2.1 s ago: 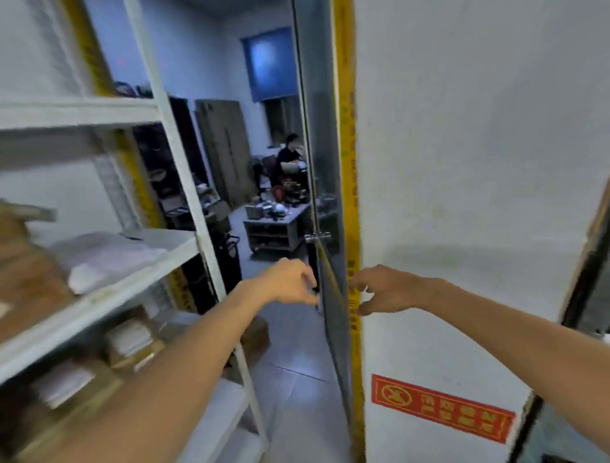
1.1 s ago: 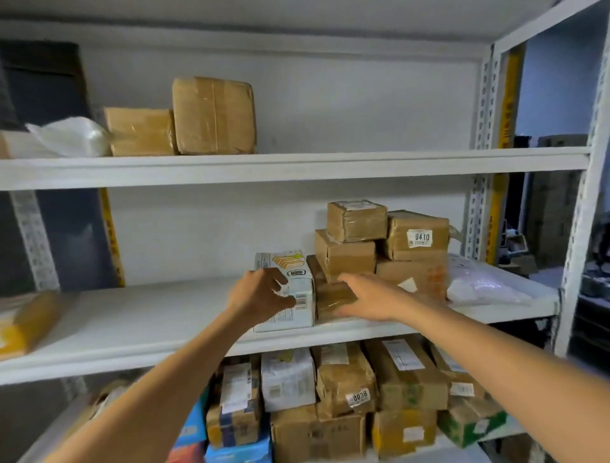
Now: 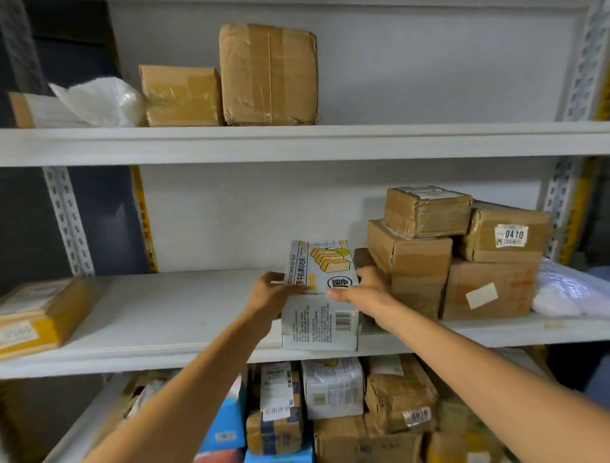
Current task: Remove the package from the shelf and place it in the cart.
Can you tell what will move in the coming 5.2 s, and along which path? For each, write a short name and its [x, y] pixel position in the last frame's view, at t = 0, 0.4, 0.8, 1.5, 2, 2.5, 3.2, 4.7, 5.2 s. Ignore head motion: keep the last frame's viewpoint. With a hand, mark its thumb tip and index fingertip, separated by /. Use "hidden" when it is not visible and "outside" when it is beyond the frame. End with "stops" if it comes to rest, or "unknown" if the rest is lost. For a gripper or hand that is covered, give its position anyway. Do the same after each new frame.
white printed toast box: [320, 294] [305, 287] [295, 269] [302, 274] [278, 253] [285, 270] [253, 270] [215, 291] [215, 291]
left hand: [304, 289]/[293, 279] [287, 324]/[285, 286] [266, 330]/[268, 276] [267, 339]/[248, 266] [240, 291]/[253, 288] [239, 297]/[260, 280] [204, 266]/[221, 276] [283, 279]/[278, 257] [431, 231]/[403, 210]
right hand: [329, 295]/[354, 271] [314, 331]/[324, 271] [305, 327]/[325, 254] [317, 329]/[330, 280] [311, 290]/[317, 261] [311, 269]/[313, 241] [278, 313]/[292, 267] [308, 281]/[331, 270] [463, 227]/[483, 202]

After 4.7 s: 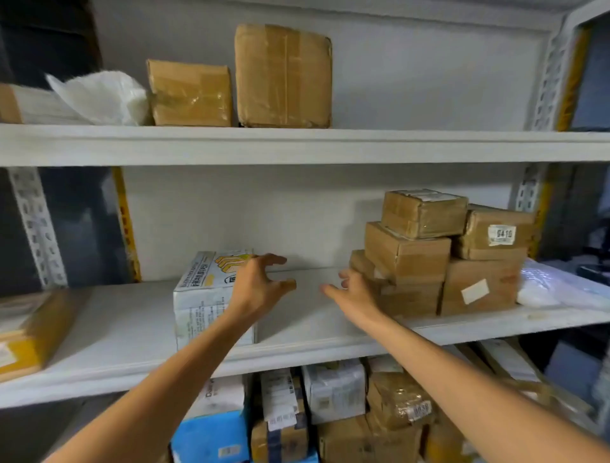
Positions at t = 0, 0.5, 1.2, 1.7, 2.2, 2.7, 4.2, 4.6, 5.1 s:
small taped brown box: [424, 213] [437, 211] [436, 205] [422, 230] [422, 239] [417, 257] [414, 240] [398, 251] [319, 257]
left hand: [293, 283]/[285, 261] [435, 232]/[406, 212] [441, 233]/[420, 219] [417, 281]/[399, 242] [424, 285]/[396, 244] [409, 290]/[384, 247] [391, 249]/[379, 257] [386, 227]/[355, 252] [303, 271]/[291, 253]
right hand: [318, 284]/[337, 272] [463, 228]/[479, 204] [449, 216]/[471, 209] [444, 266]/[454, 224] [438, 280]/[449, 228] [435, 289]/[451, 246] [458, 246]/[441, 231] [439, 238]/[419, 247] [330, 265]/[339, 243]

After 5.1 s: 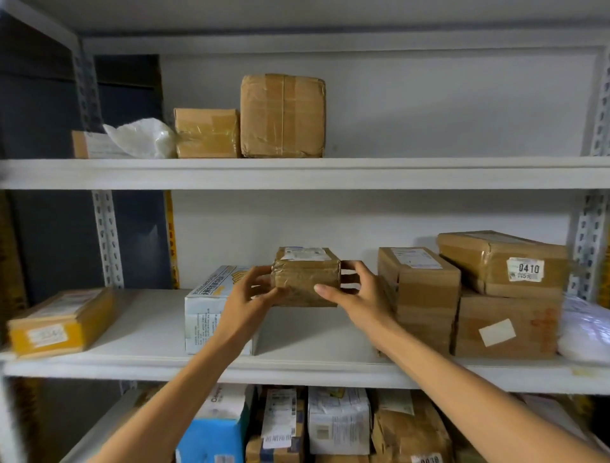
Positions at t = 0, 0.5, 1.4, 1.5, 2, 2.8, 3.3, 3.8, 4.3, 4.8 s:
small taped brown box: [306, 276] [224, 271] [230, 269] [230, 269] [230, 269] [230, 269] [230, 269] hidden hidden hidden
brown box with check-marked label: [418, 277] [418, 277] [418, 277] [417, 271] [422, 276] [429, 276] [464, 298] outside hidden hidden
left hand: [289, 288]/[281, 271] [209, 279]/[205, 267] [388, 268]/[369, 257] [412, 277]/[392, 263] [413, 291]/[392, 281] [409, 333]/[386, 284] [440, 360]/[418, 300] outside unknown
right hand: [312, 285]/[331, 265] [233, 283]/[249, 263] [400, 270]/[407, 251] [434, 275]/[442, 252] [429, 297]/[449, 287] [432, 334]/[455, 293] [470, 374]/[507, 300] unknown

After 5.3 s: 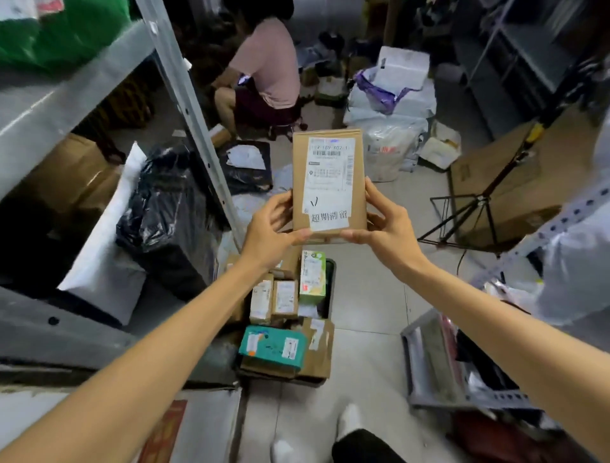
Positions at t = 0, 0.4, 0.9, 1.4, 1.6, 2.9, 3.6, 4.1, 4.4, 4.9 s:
brown box with check-marked label: [328, 185] [325, 203] [318, 294] [314, 310] [314, 310] [316, 311] [310, 309] [310, 317] stops
left hand: [311, 234]/[295, 195] [313, 231]/[302, 207] [308, 317]/[303, 296] [306, 327]/[300, 310] [305, 327]/[298, 309] [305, 330]/[299, 311] [299, 321]/[296, 305] [304, 244]/[303, 236] [316, 182]/[313, 171] [229, 292]/[213, 271]
right hand: [342, 236]/[363, 177] [335, 225]/[347, 198] [322, 311]/[330, 287] [320, 322]/[325, 303] [320, 321]/[326, 304] [322, 325]/[329, 306] [315, 313]/[324, 302] [334, 240]/[337, 225] [355, 182]/[359, 166] [298, 266]/[292, 238]

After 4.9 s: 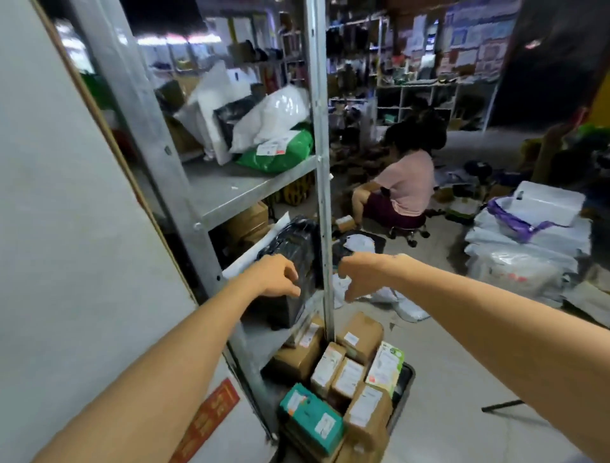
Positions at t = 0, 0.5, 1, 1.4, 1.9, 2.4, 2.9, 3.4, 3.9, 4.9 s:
left hand: [300, 294]/[297, 282] outside unknown
right hand: [345, 297]/[349, 282] outside unknown

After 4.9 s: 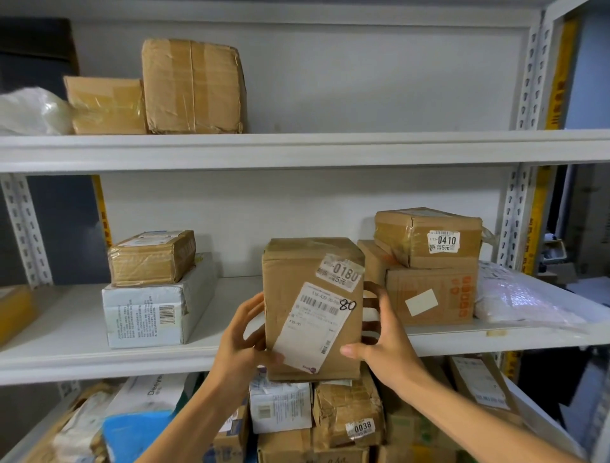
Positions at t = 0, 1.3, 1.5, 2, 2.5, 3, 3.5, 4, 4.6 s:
brown box marked 0180: [314, 308] [322, 302] [325, 304] [311, 302] [307, 282] [308, 257] [280, 278] [260, 286] [264, 299]
left hand: [283, 369]/[279, 297] [292, 318]/[283, 282] [301, 321]/[286, 276] [292, 308]/[292, 284] [314, 305]/[286, 249] [274, 241]/[279, 253] [242, 335]/[251, 287] [244, 320]/[235, 288] [247, 329]/[235, 285]
right hand: [340, 346]/[358, 284] [343, 296]/[364, 270] [354, 296]/[358, 290] [335, 263]/[348, 273] [360, 266]/[351, 267] [339, 240]/[334, 238] [300, 312]/[314, 245] [277, 303]/[292, 281] [281, 321]/[295, 294]

